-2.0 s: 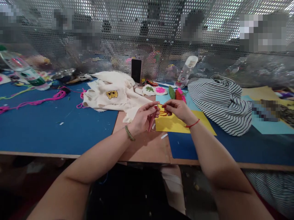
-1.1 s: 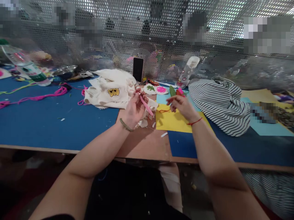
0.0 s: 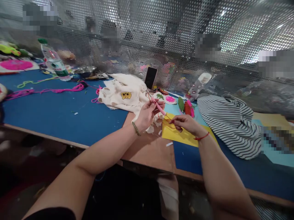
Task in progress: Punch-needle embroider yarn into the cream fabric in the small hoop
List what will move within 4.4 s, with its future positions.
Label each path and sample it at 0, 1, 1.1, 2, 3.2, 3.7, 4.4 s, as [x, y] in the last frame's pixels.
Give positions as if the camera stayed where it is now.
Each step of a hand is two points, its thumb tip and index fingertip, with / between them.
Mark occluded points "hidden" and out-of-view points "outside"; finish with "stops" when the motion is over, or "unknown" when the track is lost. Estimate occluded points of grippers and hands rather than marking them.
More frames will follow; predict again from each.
pink punch needle: [159, 107] [157, 105] [156, 104] [152, 103] [166, 111] [174, 104] [167, 111]
left hand: [155, 102]/[158, 101] [151, 101]/[153, 99] [151, 101]/[153, 99] [146, 100]/[149, 99] [164, 105]/[166, 107] [152, 99]/[153, 97] [166, 112]/[164, 112]
right hand: [170, 122]/[170, 124] [188, 123]/[186, 126] [189, 124]/[188, 126] [193, 123]/[191, 127] [168, 116]/[166, 107] [179, 109]/[175, 105] [173, 114]/[168, 111]

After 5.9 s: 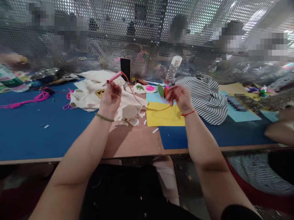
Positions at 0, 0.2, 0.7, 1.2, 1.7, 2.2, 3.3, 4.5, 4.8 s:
pink punch needle: [115, 77] [135, 88] [146, 115] [143, 110] [147, 118] [150, 127] [113, 114] [32, 68] [126, 99]
spool of orange yarn: [168, 94] [168, 94] [167, 93] [180, 73] [141, 89] [150, 83] [180, 78] [194, 71] [173, 72]
left hand: [109, 82]/[110, 82] [127, 86]/[126, 88] [142, 109]/[141, 111] [139, 106]/[139, 108] [144, 112]/[149, 110] [148, 121]/[148, 122] [113, 99]/[113, 105] [32, 72]/[41, 67] [118, 91]/[118, 94]
right hand: [173, 87]/[165, 92] [163, 120]/[156, 117] [165, 102]/[171, 104] [184, 83]/[188, 92] [155, 106]/[156, 113] [163, 95]/[165, 104] [186, 91]/[188, 99] [198, 83]/[197, 94] [184, 88]/[185, 97]

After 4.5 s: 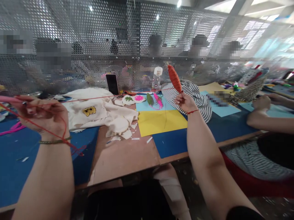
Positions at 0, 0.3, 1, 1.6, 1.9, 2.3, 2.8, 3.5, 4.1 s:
pink punch needle: [8, 100] [114, 114] [119, 121] [108, 117] [116, 121] [134, 144] [132, 133] [118, 110] [114, 108]
spool of orange yarn: [175, 79] [155, 83] [139, 112] [149, 99] [156, 86] [157, 85] [156, 99] [154, 102] [154, 102]
left hand: [9, 103]/[18, 97] [105, 109]/[105, 111] [115, 114]/[115, 115] [105, 111]/[106, 113] [111, 115]/[113, 117] [133, 135]/[132, 136] [130, 126]/[129, 128] [112, 107]/[114, 110] [107, 106]/[110, 105]
right hand: [180, 89]/[183, 98] [168, 95]/[172, 103] [155, 109]/[161, 116] [164, 104]/[169, 110] [167, 95]/[171, 103] [165, 91]/[167, 99] [158, 104]/[161, 104] [147, 120]/[147, 121] [151, 121]/[152, 120]

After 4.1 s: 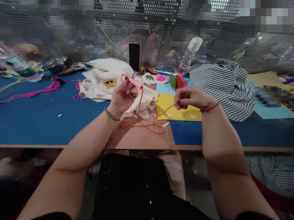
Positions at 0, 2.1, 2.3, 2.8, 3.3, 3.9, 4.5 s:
pink punch needle: [134, 82] [121, 76] [119, 76] [115, 76] stops
cream fabric with small hoop: [112, 86] [112, 86] [112, 86] [127, 94] [129, 93] [130, 94] [133, 88]
left hand: [127, 79]/[131, 77] [116, 74]/[120, 72] [116, 72]/[118, 71] [111, 74]/[114, 72] stops
right hand: [174, 103]/[174, 103] [150, 163]/[145, 161] [154, 153]/[148, 155] [151, 118]/[148, 120] [145, 142]/[137, 142] [140, 126]/[137, 127] [156, 82]/[153, 81]

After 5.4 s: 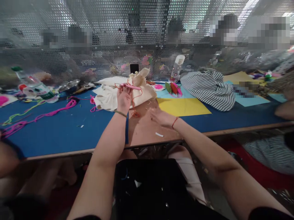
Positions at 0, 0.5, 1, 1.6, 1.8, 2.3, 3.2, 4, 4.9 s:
pink punch needle: [131, 87] [128, 86] [125, 85] [129, 86] [131, 88] [147, 101] [168, 94] [174, 89] [164, 94]
left hand: [125, 86]/[125, 87] [120, 81]/[120, 82] [116, 82]/[117, 80] [122, 84]/[122, 83] [126, 84]/[125, 84] [143, 94]/[142, 94] [153, 97]/[157, 99] [152, 101]/[153, 98] [151, 98]/[153, 96]
right hand: [151, 117]/[148, 116] [143, 117]/[138, 116] unknown

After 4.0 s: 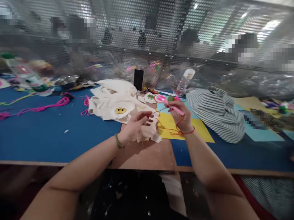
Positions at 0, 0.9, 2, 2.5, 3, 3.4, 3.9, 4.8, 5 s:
pink punch needle: [177, 110] [164, 112] [151, 107] [139, 99] [150, 113] [159, 127] [143, 111] [142, 116] [141, 113]
left hand: [150, 117]/[152, 114] [149, 113]/[152, 111] [143, 107]/[144, 108] [133, 103]/[136, 102] [143, 109]/[146, 107] [157, 119]/[159, 119] [137, 105]/[140, 104] [141, 106]/[143, 108] [139, 104]/[141, 106]
right hand: [173, 107]/[170, 103] [160, 115]/[158, 111] [183, 98]/[182, 97] [190, 96]/[190, 97] [181, 100]/[179, 101] [160, 115]/[157, 115] [197, 95]/[197, 97] [161, 113]/[160, 111] [183, 97]/[183, 101]

